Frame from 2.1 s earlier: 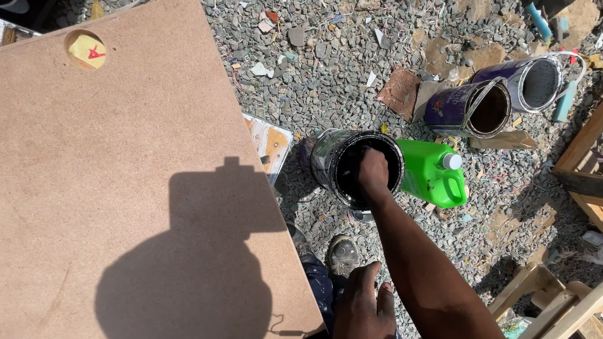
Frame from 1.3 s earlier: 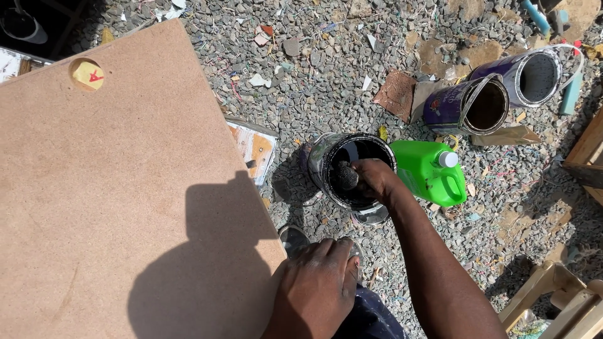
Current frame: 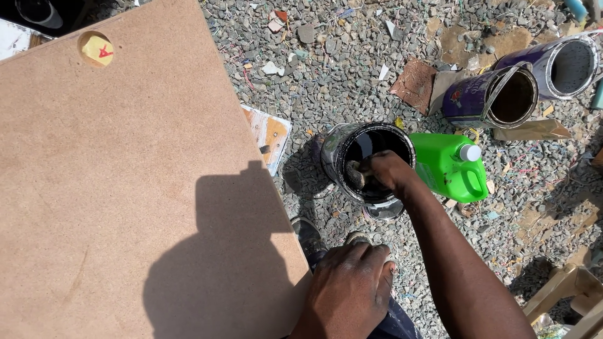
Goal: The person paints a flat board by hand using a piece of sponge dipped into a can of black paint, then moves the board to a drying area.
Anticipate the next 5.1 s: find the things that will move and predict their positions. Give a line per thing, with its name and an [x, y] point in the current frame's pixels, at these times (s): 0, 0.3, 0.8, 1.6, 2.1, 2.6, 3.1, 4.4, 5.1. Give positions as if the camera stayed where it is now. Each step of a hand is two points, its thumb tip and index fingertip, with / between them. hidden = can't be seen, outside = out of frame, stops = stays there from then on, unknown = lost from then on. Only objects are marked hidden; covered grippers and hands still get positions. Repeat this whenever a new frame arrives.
square tan fibreboard panel: [122, 188] [122, 188] [118, 191] [122, 206] [134, 228] [133, 225] [138, 215] [140, 197] [139, 213]
black paint-soaked sponge: [356, 174] [363, 177] [362, 176] [365, 180] [356, 187] [343, 282] [317, 234] [343, 319] [307, 177]
left hand: [391, 265]/[386, 253] [381, 260]/[382, 238] [322, 186]/[320, 178] [335, 202]/[300, 221] [367, 228]/[336, 244] [247, 166]/[189, 133] [251, 157]/[191, 130] stops
right hand: [361, 165]/[362, 172] [365, 167]/[370, 168] [364, 164]/[366, 169] [374, 172]/[374, 172] [363, 176]/[356, 175] [355, 276]/[342, 259] [324, 236]/[323, 239] [351, 311]/[348, 319] [316, 178]/[322, 187]

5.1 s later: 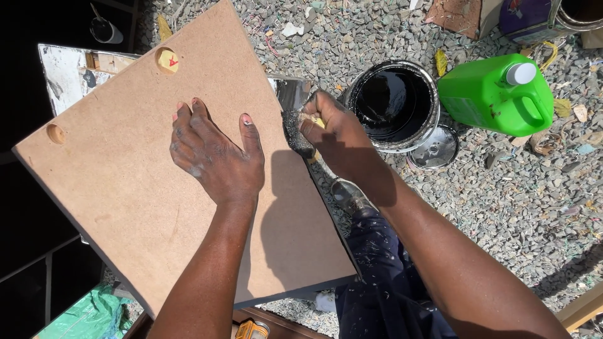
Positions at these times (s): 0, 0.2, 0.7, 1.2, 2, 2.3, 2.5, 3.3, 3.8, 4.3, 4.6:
square tan fibreboard panel: [188, 179] [186, 183] [188, 189] [194, 212] [198, 199] [204, 201] [211, 203] [216, 204] [213, 204] [209, 200] [210, 199]
black paint-soaked sponge: [300, 132] [366, 268] [329, 82] [341, 192] [324, 191] [283, 66] [331, 200] [282, 82] [302, 143] [291, 44] [310, 109]
left hand: [243, 119]/[197, 106] [244, 119]/[199, 107] [243, 118]/[200, 106] [248, 128]/[211, 122] [225, 97]/[165, 93] [224, 98]/[165, 93] [225, 98]/[164, 93] [223, 97]/[166, 96] [224, 96]/[167, 95] stops
right hand: [305, 131]/[317, 139] [364, 256]/[362, 245] [329, 95]/[328, 101] [347, 193]/[330, 192] [325, 179]/[330, 166] [283, 52]/[291, 53] [330, 187]/[324, 184] [289, 77]/[292, 77] [306, 138]/[310, 132] [308, 43]/[298, 30] [308, 90]/[297, 91]

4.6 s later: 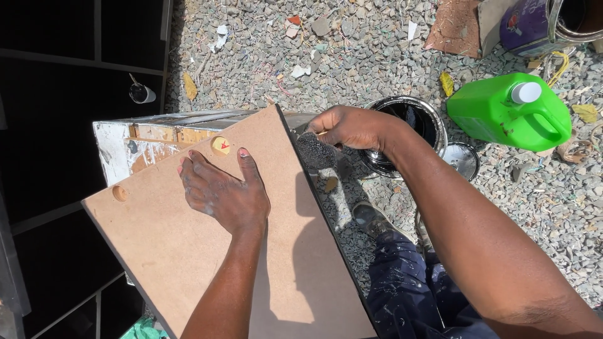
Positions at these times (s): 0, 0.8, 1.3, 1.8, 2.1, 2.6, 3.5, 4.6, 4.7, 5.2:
square tan fibreboard panel: [236, 243] [226, 235] [217, 243] [216, 259] [214, 257] [214, 260] [216, 263] [216, 248] stops
black paint-soaked sponge: [318, 151] [353, 251] [401, 336] [379, 327] [343, 248] [352, 268] [367, 303] [320, 175] [332, 209] [381, 315]
left hand: [240, 149]/[193, 152] [230, 148]/[192, 151] [240, 150]/[189, 152] [249, 172]/[197, 155] [248, 167]/[192, 152] [254, 172]/[196, 154] [249, 172]/[198, 161] [248, 173]/[197, 156] [247, 174]/[197, 157] [243, 176]/[195, 160]
right hand: [315, 134]/[305, 136] [353, 248]/[343, 253] [406, 333]/[398, 306] outside/[387, 337] [372, 248]/[342, 250] unknown

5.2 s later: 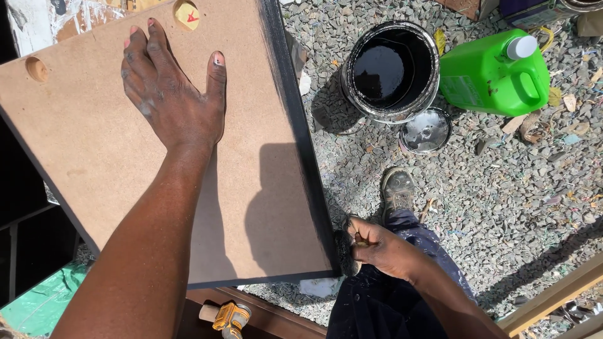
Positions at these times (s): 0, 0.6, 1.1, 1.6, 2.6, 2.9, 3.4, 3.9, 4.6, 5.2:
square tan fibreboard panel: [170, 151] [164, 153] [151, 159] [145, 158] [170, 178] [187, 148] [94, 115] [107, 113] [110, 112] [122, 79]
black paint-soaked sponge: [346, 250] [396, 227] [374, 187] [304, 114] outside outside [364, 134] [473, 77] [406, 111] [389, 69]
left hand: [217, 55]/[153, 24] [214, 57]/[150, 25] [212, 60]/[150, 26] [208, 52]/[149, 19] [214, 58]/[179, 25] [239, 62]/[220, 12] [243, 95]/[257, 82] [347, 126]/[343, 135] [306, 77]/[299, 81] [238, 7]/outside
right hand: [350, 253]/[350, 235] [400, 214]/[376, 229] [379, 176]/[363, 161] [311, 106]/[294, 92] outside outside [342, 156]/[347, 152] [465, 117]/[494, 81] [414, 108]/[426, 99] [396, 72]/[398, 73]

